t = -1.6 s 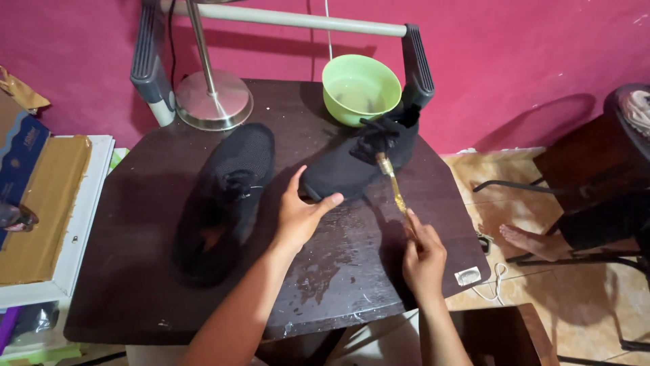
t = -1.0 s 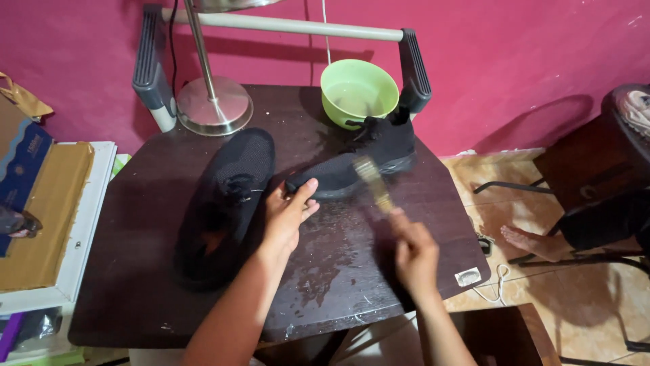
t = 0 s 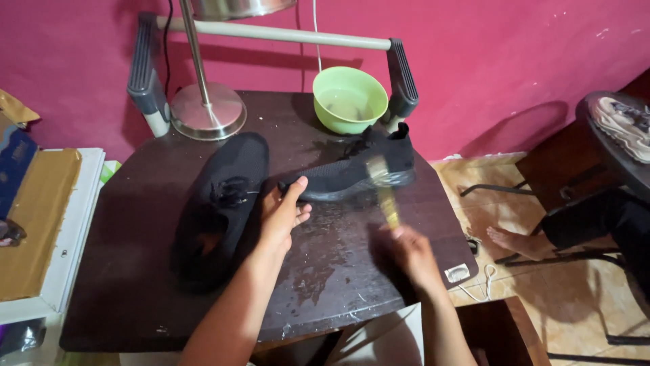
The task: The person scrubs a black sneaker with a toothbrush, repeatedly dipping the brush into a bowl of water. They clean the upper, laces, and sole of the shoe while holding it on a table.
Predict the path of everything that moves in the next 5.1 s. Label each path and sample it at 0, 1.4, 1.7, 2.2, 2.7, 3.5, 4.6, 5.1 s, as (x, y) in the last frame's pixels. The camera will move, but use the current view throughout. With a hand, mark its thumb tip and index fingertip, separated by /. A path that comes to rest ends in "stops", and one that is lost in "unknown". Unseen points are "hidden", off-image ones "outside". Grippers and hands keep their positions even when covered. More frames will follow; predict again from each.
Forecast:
black sneaker: (353, 170) (354, 173) (352, 183) (342, 182) (346, 181) (351, 180) (351, 181) (352, 174)
yellow toothbrush: (386, 197) (456, 153) (401, 92) (357, 94) (364, 90) (373, 87) (376, 94) (441, 81)
left hand: (306, 178)/(297, 183) (302, 178)/(283, 171) (311, 187)/(286, 165) (311, 188)/(288, 165) (311, 189)/(288, 165) (310, 188)/(287, 163) (311, 189)/(289, 166) (311, 176)/(285, 169)
right hand: (392, 223)/(387, 240) (454, 187)/(444, 188) (422, 119)/(422, 122) (373, 96)/(380, 97) (381, 94)/(388, 102) (389, 93)/(388, 92) (400, 112)/(393, 108) (459, 123)/(448, 113)

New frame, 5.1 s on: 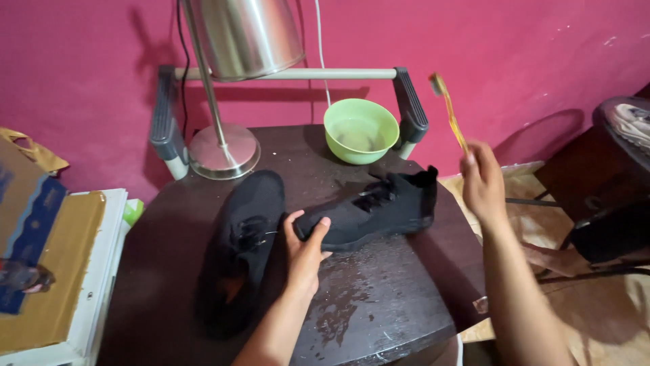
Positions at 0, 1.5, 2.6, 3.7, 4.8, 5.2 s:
yellow toothbrush: (451, 115) (370, 235) (407, 217) (432, 207) (436, 216) (388, 229)
left hand: (328, 217)/(301, 210) (324, 221)/(313, 224) (344, 243)/(319, 222) (335, 233)/(312, 219) (328, 238)/(310, 223) (330, 237)/(311, 224)
right hand: (473, 155)/(460, 145) (410, 287)/(392, 258) (435, 276)/(421, 247) (449, 261)/(442, 231) (453, 266)/(445, 234) (428, 287)/(426, 291)

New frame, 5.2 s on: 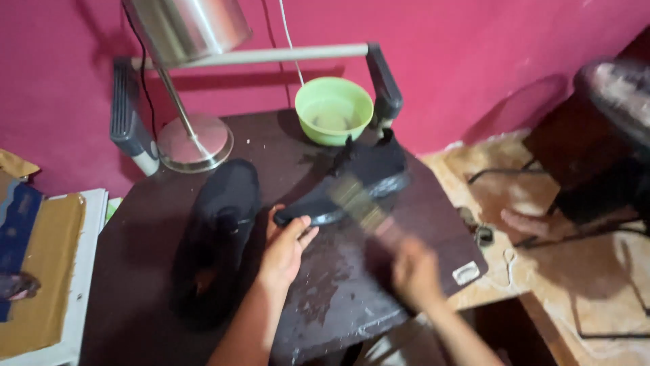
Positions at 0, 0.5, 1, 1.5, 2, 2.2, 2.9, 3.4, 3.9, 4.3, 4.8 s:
black sneaker: (347, 184) (344, 186) (338, 188) (331, 186) (333, 187) (335, 188) (332, 188) (336, 186) (325, 204) (329, 191) (347, 197)
yellow toothbrush: (364, 208) (359, 195) (350, 206) (320, 217) (335, 188) (340, 193) (337, 228) (351, 223) (401, 225) (427, 235) (403, 213)
left hand: (304, 221)/(285, 209) (309, 222)/(285, 209) (316, 229)/(289, 203) (315, 234)/(277, 186) (316, 234)/(261, 183) (316, 234)/(263, 183) (319, 235)/(264, 185) (336, 236)/(301, 206) (334, 256)/(305, 229) (366, 201)/(345, 169) (392, 213)/(383, 176)
right hand: (406, 262)/(403, 266) (392, 235)/(381, 238) (397, 239)/(378, 228) (358, 257)/(345, 237) (376, 237)/(356, 208) (381, 244)/(362, 214) (379, 267)/(371, 278) (384, 266)/(376, 244) (415, 272)/(415, 247) (431, 284)/(424, 262) (432, 258)/(429, 236)

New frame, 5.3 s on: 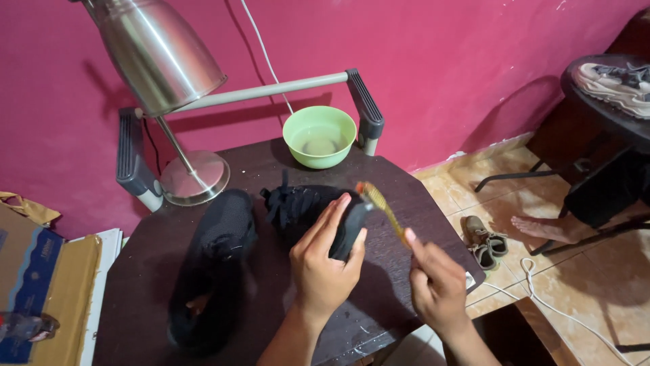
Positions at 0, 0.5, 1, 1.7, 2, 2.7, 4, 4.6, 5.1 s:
black sneaker: (315, 216) (312, 220) (311, 221) (290, 235) (269, 257) (263, 270) (260, 290) (261, 286) (265, 293)
yellow toothbrush: (386, 211) (378, 231) (378, 240) (361, 237) (333, 253) (324, 290) (304, 259) (289, 316) (295, 303)
left hand: (361, 229)/(345, 199) (355, 235)/(342, 207) (351, 239)/(338, 212) (312, 262)/(300, 231) (270, 310)/(249, 275) (255, 340)/(237, 301) outside/(235, 338) outside outside
right hand: (417, 258)/(410, 233) (417, 272)/(407, 253) (419, 286)/(408, 262) (388, 290)/(384, 262) (372, 305)/(359, 277) (366, 330)/(351, 309) (338, 298)/(325, 272) (324, 342)/(314, 314) (352, 309)/(331, 284)

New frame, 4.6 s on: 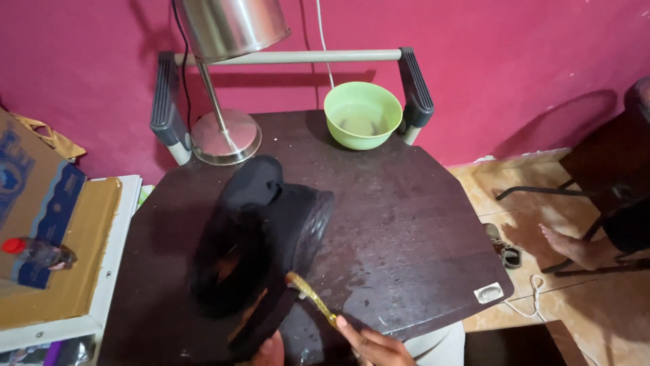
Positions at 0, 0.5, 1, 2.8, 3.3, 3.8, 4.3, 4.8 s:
black sneaker: (286, 264) (287, 271) (289, 267) (298, 272) (294, 270) (298, 269) (295, 269) (289, 271)
yellow toothbrush: (315, 300) (322, 288) (343, 256) (326, 318) (330, 274) (341, 260) (356, 225) (354, 233)
left hand: outside/(278, 348) (263, 343)/(284, 346) (262, 342)/(238, 309) (260, 333)/(267, 318) (268, 352)/(265, 319) (270, 355)/(272, 321) (270, 355)/(259, 320) (261, 338)/(248, 311)
right hand: (349, 332)/(341, 303) (380, 303)/(363, 275) (380, 305)/(364, 278) (373, 350)/(352, 342) (382, 307)/(360, 281) (394, 308)/(372, 267) (390, 291)/(370, 255) (385, 289)/(367, 259)

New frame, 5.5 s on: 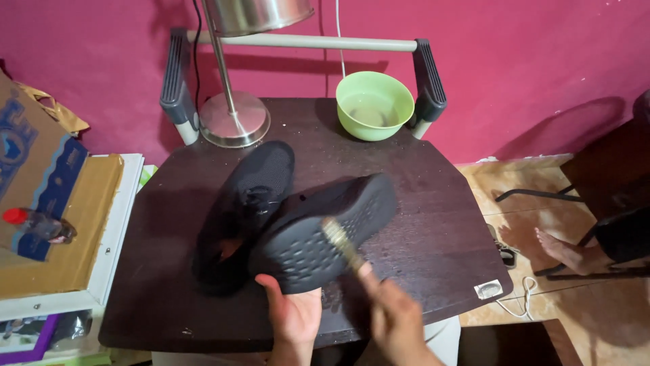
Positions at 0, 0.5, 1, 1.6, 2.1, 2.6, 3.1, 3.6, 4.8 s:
black sneaker: (323, 232) (321, 235) (325, 234) (332, 242) (321, 247) (323, 244) (324, 242) (330, 235) (336, 241)
yellow toothbrush: (344, 245) (361, 254) (372, 262) (362, 267) (411, 237) (398, 234) (395, 239) (402, 219) (400, 231)
left hand: (258, 279)/(283, 236) (250, 283)/(280, 234) (254, 280)/(285, 232) (294, 309)/(299, 292) (259, 286)/(277, 250) (258, 282)/(269, 252) (261, 278)/(270, 248) (276, 273)/(285, 241) (295, 298)/(287, 259)
right hand: (375, 302)/(362, 274) (393, 307)/(378, 281) (399, 316)/(387, 289) (388, 318)/(378, 303) (420, 290)/(419, 262) (422, 294)/(416, 278) (419, 291)/(407, 262) (426, 275)/(415, 243) (441, 283)/(418, 248)

